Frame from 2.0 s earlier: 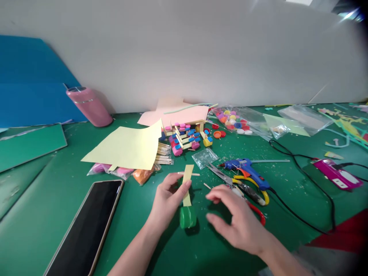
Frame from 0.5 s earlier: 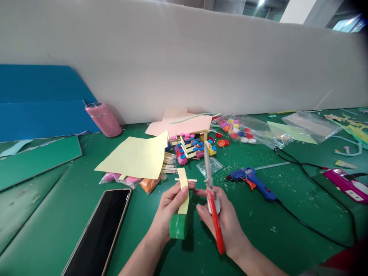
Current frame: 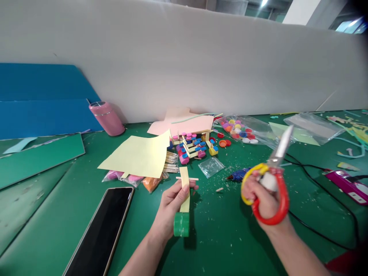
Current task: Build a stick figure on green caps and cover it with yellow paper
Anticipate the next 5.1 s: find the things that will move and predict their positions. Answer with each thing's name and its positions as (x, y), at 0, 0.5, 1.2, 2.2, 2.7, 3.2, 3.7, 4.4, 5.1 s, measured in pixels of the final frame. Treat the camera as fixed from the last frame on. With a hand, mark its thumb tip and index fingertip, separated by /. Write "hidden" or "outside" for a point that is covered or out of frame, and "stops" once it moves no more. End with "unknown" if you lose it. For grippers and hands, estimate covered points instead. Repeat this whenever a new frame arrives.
wooden stick figure with green caps and yellow paper strip: (184, 207) (184, 208) (189, 217) (191, 224) (191, 225) (191, 226) (191, 226) (191, 229) (190, 224)
scissors with red and yellow handles: (270, 178) (257, 191) (241, 207) (237, 210) (237, 208) (236, 208) (236, 208) (236, 208) (235, 203)
small yellow paper piece: hidden hidden hidden hidden hidden hidden hidden (203, 193) (206, 177)
left hand: (190, 186)/(196, 184) (191, 186)/(197, 186) (197, 191)/(205, 196) (202, 196)/(207, 209) (203, 199)/(206, 211) (203, 200)/(206, 213) (204, 201)/(206, 214) (204, 200)/(207, 213) (198, 194)/(205, 201)

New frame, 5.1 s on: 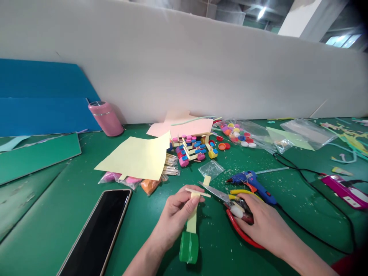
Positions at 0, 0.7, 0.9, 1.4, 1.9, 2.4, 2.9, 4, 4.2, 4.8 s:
wooden stick figure with green caps and yellow paper strip: (191, 228) (204, 227) (208, 227) (208, 229) (206, 229) (205, 229) (197, 223) (183, 214) (182, 214) (191, 223)
scissors with red and yellow handles: (236, 207) (251, 210) (251, 210) (251, 210) (251, 210) (251, 210) (251, 210) (245, 209) (243, 207) (237, 214)
small yellow paper piece: (207, 181) (207, 181) (207, 181) (207, 181) (207, 181) (207, 181) (207, 181) (213, 176) (221, 203) (221, 203)
left hand: (199, 197)/(207, 204) (206, 203)/(215, 205) (205, 202)/(207, 199) (202, 201)/(206, 202) (203, 200)/(203, 202) (201, 198)/(201, 202) (198, 193)/(199, 195) (191, 186)/(191, 188) (189, 185)/(190, 188) (198, 193)/(199, 199)
right hand: (238, 213)/(236, 198) (208, 199)/(203, 200) (209, 198)/(205, 201) (208, 196)/(203, 201) (207, 194)/(200, 199) (208, 193)/(205, 201) (227, 184)/(222, 175) (236, 220)/(235, 210) (236, 220)/(230, 211) (235, 220)/(234, 196)

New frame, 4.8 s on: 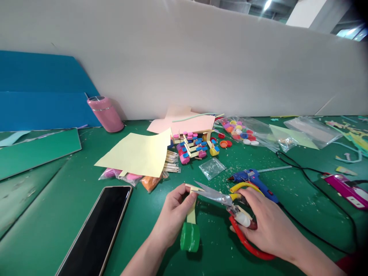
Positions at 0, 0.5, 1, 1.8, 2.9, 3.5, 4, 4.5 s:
right hand: (236, 218)/(235, 194) (241, 215)/(238, 193) (242, 213)/(237, 192) (241, 214)/(235, 200) (241, 214)/(235, 204) (240, 217)/(238, 204) (244, 215)/(239, 197) (245, 213)/(239, 196)

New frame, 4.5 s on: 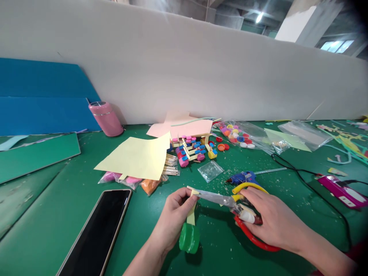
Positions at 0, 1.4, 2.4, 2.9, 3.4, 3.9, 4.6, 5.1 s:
wooden stick figure with green caps and yellow paper strip: (190, 222) (191, 221) (192, 222) (192, 222) (192, 221) (186, 220) (189, 208) (199, 220)
scissors with red and yellow handles: (242, 210) (246, 209) (245, 210) (244, 209) (243, 211) (249, 209) (225, 234) (226, 235)
left hand: (200, 194)/(197, 202) (198, 193)/(198, 200) (201, 194)/(199, 203) (201, 194)/(199, 202) (200, 194)/(201, 202) (195, 188)/(195, 195) (184, 184)/(186, 183) (197, 193)/(199, 193)
right hand: (243, 214)/(237, 198) (249, 214)/(242, 198) (246, 214)/(238, 201) (246, 215)/(238, 204) (243, 215)/(241, 209) (245, 213)/(244, 204) (236, 226)/(229, 215) (222, 198)/(221, 198)

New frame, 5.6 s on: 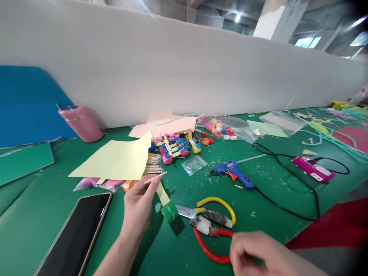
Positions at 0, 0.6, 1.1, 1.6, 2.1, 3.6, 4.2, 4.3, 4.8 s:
wooden stick figure with green caps and yellow paper strip: (165, 200) (169, 203) (171, 208) (187, 238) (186, 235) (167, 221) (153, 210) (151, 206) (158, 210)
scissors with red and yellow handles: (205, 224) (205, 224) (205, 224) (205, 224) (205, 224) (205, 224) (203, 223) (204, 222) (223, 187)
small yellow paper piece: (217, 193) (235, 194) (274, 180) (200, 182) (198, 183) (229, 169) (203, 221) (206, 214) (226, 182)
left hand: (159, 179)/(162, 177) (165, 180)/(167, 180) (169, 182)/(170, 182) (194, 216)/(198, 220) (195, 212)/(197, 219) (172, 190)/(177, 191) (157, 179)/(163, 179) (156, 178)/(159, 179) (163, 180)/(167, 181)
right hand: (234, 270)/outside (238, 196)/(235, 196) (252, 175)/(256, 185) (200, 179)/(201, 188) (202, 180)/(200, 186) (232, 166)/(229, 168) (210, 211)/(207, 219) (213, 211)/(210, 217) (230, 179)/(231, 184)

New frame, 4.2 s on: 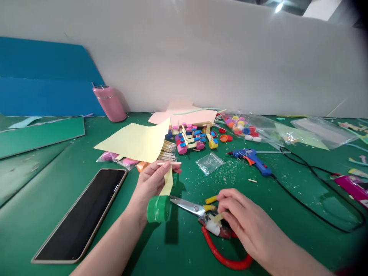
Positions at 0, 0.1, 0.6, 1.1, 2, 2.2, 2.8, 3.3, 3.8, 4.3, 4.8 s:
wooden stick figure with green caps and yellow paper strip: (164, 193) (163, 189) (169, 194) (190, 204) (193, 207) (193, 209) (193, 209) (193, 210) (193, 209) (195, 208) (196, 207)
scissors with red and yellow handles: (214, 220) (214, 220) (239, 188) (247, 190) stops
small yellow paper piece: (218, 219) (220, 212) (244, 183) (202, 174) (203, 180) (199, 186) (206, 182) (199, 178) stops
left hand: (172, 162)/(178, 164) (171, 162)/(174, 164) (178, 165)/(182, 167) (192, 182)/(193, 179) (196, 188)/(197, 180) (196, 190)/(198, 191) (194, 186)/(198, 179) (193, 189)/(193, 183) (195, 186)/(193, 184) stops
right hand: (226, 209)/(220, 218) (227, 211)/(223, 217) (249, 181)/(249, 187) (206, 173)/(203, 171) (207, 180)/(207, 183) (202, 186)/(203, 188) (206, 178)/(208, 184) (200, 174)/(203, 180) (198, 174)/(200, 180) (198, 173)/(200, 179) (197, 176)/(200, 183)

